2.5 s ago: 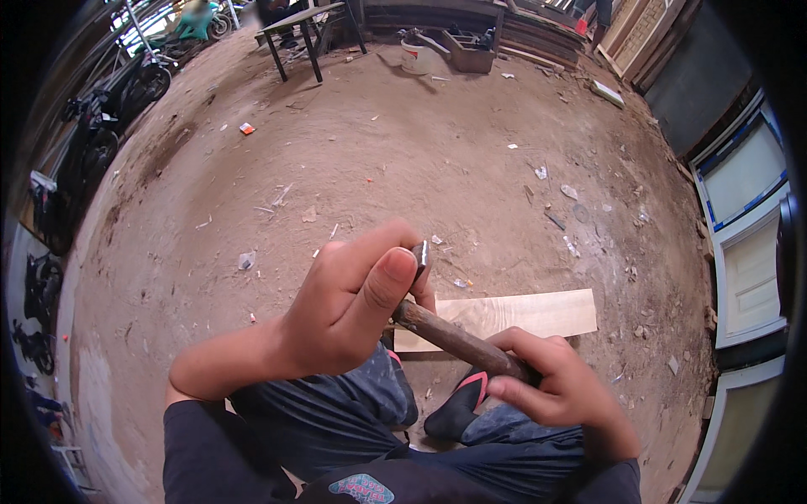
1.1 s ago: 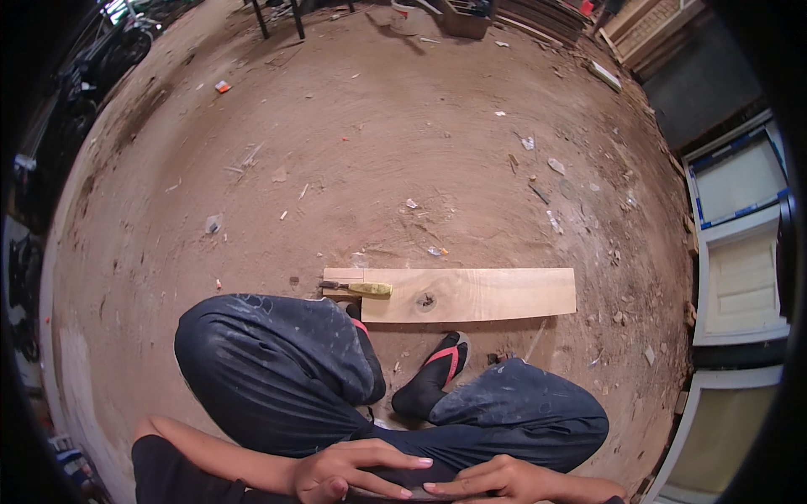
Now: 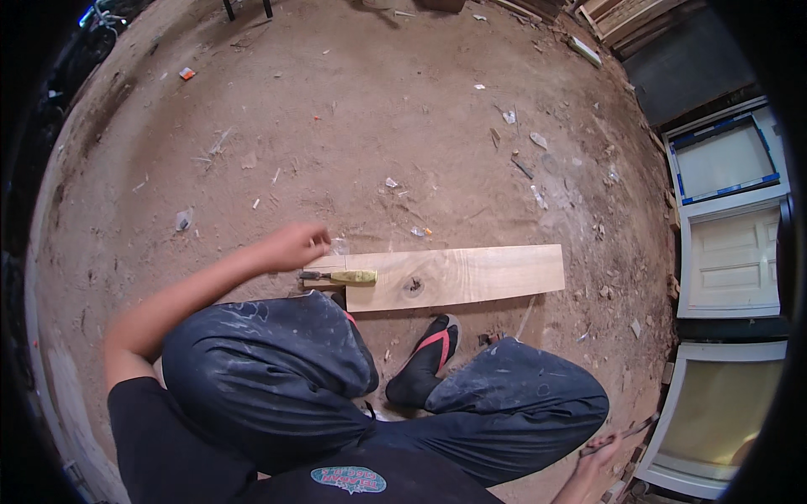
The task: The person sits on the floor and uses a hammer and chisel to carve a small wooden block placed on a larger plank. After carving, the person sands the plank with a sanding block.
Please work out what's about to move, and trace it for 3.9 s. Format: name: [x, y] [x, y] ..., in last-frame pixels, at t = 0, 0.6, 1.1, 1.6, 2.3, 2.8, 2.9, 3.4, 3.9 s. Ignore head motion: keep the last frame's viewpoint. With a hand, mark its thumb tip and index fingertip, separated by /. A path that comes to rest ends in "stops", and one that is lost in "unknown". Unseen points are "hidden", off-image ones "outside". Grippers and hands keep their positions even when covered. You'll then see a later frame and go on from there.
yellow-handled chisel: [345, 276] [348, 272] [324, 255] [334, 267] [343, 273] [301, 246] [279, 253] [296, 270] [296, 270]
notched wooden plank with a knot: [439, 277] [439, 277] [439, 277] [439, 277] [439, 277] [439, 277] [439, 277] [442, 278] [455, 276]
left hand: [329, 256]/[331, 247] [337, 283]/[336, 270] [331, 264]/[323, 253] [339, 276]/[333, 268] [334, 285]/[333, 274] [287, 262]/[282, 255] [272, 267]/[264, 260] [320, 285]/[323, 252] [322, 265]/[325, 236]
right hand: [618, 436]/[609, 438] [514, 425]/[507, 429] [519, 386]/[512, 391] [525, 358]/[517, 363] [521, 369]/[512, 382] [505, 355]/[514, 352] [499, 354]/[510, 348] [497, 358]/[508, 351] [505, 347]/[517, 342]

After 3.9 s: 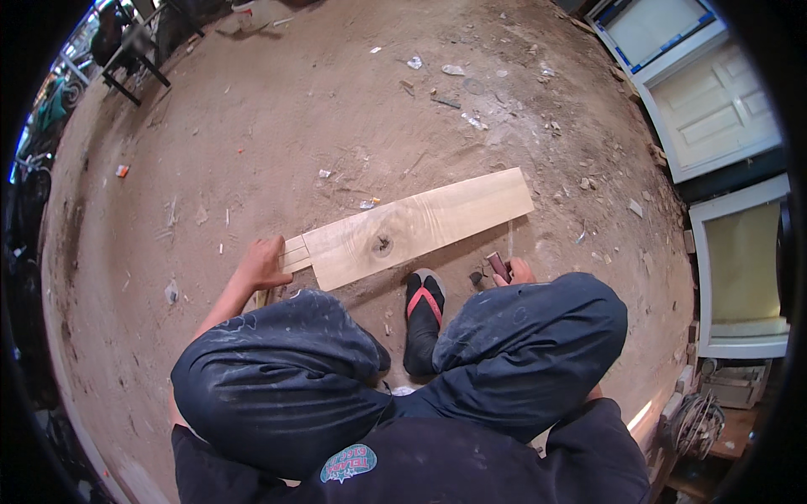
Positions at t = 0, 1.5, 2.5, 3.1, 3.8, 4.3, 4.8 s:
notched wooden plank with a knot: [406, 229] [347, 173] [315, 97] [298, 79] [314, 32] [251, 247] [258, 271]
reddish-brown sanding block: [498, 267] [433, 168] [389, 214] [374, 194] [362, 185] [324, 261] [321, 261]
right hand: [496, 276]/[506, 267] [444, 176]/[437, 160] [403, 220]/[395, 198] [388, 201]/[382, 184] [382, 181]/[351, 157] [351, 269]/[325, 247] [341, 270]/[322, 251]

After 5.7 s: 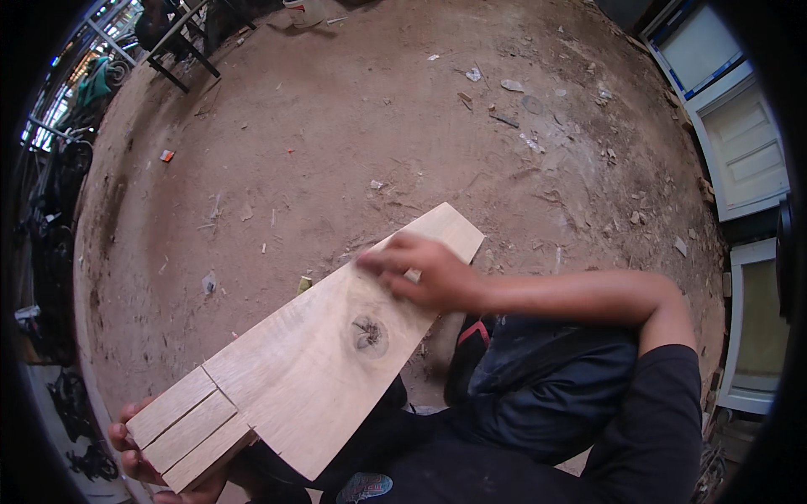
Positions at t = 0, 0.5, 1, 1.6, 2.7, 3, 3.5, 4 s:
notched wooden plank with a knot: [333, 340] [335, 340] [337, 339] [333, 345] [303, 370] [307, 365] [321, 362] [328, 357]
reddish-brown sanding block: [369, 263] [414, 238] [450, 231] [409, 245] [298, 336] [359, 351] [399, 367] [425, 315]
left hand: [162, 496]/[115, 441] [164, 497]/[125, 444] [168, 497]/[137, 443] outside/[142, 446] outside/[173, 466] outside/[175, 465] outside/[170, 466] outside/[161, 464]
right hand: [393, 278]/[366, 256] [421, 250]/[405, 234] [448, 232]/[440, 220] [410, 250]/[394, 234] [343, 355]/[304, 342] [395, 341]/[353, 350] [414, 357]/[388, 376] [445, 312]/[417, 317]

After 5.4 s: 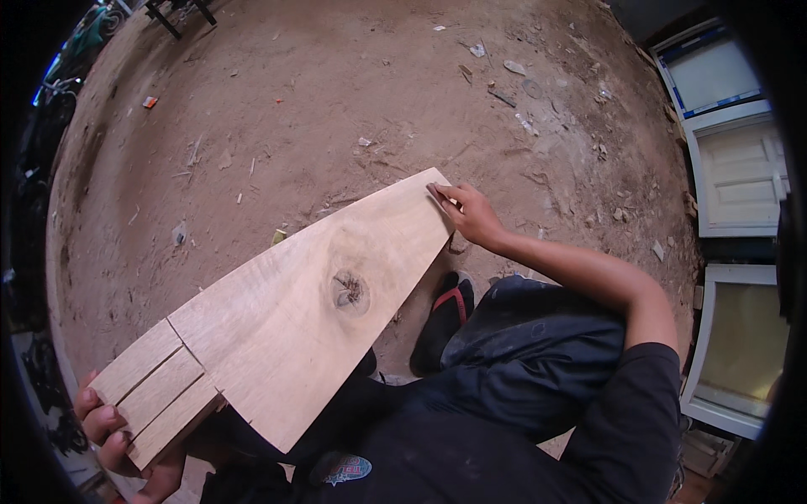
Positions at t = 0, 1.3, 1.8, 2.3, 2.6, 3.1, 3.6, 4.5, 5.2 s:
reddish-brown sanding block: [439, 198] [439, 181] [424, 176] [426, 167] [458, 190] [463, 196] [447, 184] [450, 187] [467, 196]
left hand: [141, 497]/[108, 427] [133, 497]/[118, 453] [138, 502]/[119, 452] [148, 489]/[122, 441] [149, 487]/[122, 440] [137, 499]/[116, 440] [141, 500]/[120, 444] [125, 497]/[98, 460] [121, 489]/[96, 464]
right hand: [443, 202]/[433, 186] [439, 183]/[431, 172] [427, 175]/[419, 167] [426, 164]/[425, 161] [458, 188]/[456, 186] [464, 197]/[455, 186] [444, 184]/[442, 178] [454, 191]/[448, 180] [456, 197]/[462, 194]

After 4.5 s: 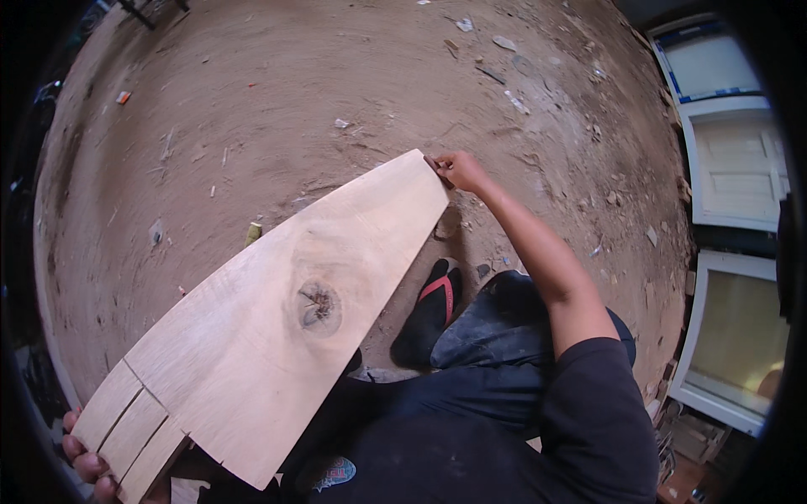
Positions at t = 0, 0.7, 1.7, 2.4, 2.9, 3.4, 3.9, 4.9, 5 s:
reddish-brown sanding block: [435, 168] [454, 177] [411, 185] [385, 163] [427, 173] [363, 180] [419, 148] [451, 181] [453, 178]
right hand: [440, 172]/[433, 160] [442, 178]/[449, 175] [417, 187]/[405, 172] [380, 171]/[368, 148] [432, 175]/[423, 164] [379, 187]/[361, 172] [419, 148]/[417, 142] [448, 175]/[455, 176] [451, 169]/[457, 170]

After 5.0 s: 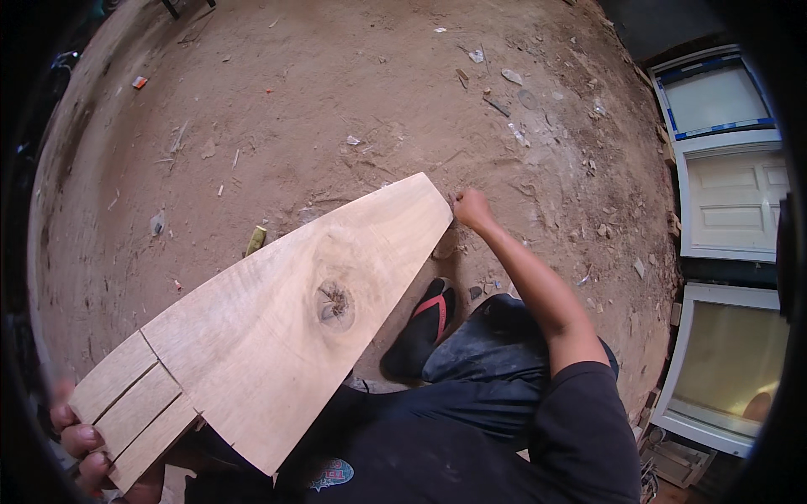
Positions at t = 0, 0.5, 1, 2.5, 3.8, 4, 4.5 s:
reddish-brown sanding block: [453, 204] [461, 218] [410, 219] [376, 237] [449, 198] [391, 175] [452, 205]
left hand: [113, 498]/[85, 443] outside/[99, 454] outside/[94, 456] [121, 500]/[99, 448] [111, 485]/[97, 434] [107, 484]/[91, 432] [107, 475]/[94, 421]
right hand: [451, 196]/[457, 197] [455, 211]/[461, 215] [420, 231]/[407, 212] [393, 256]/[384, 234] [446, 197]/[448, 190] [396, 184]/[389, 171] [447, 202]/[450, 203]

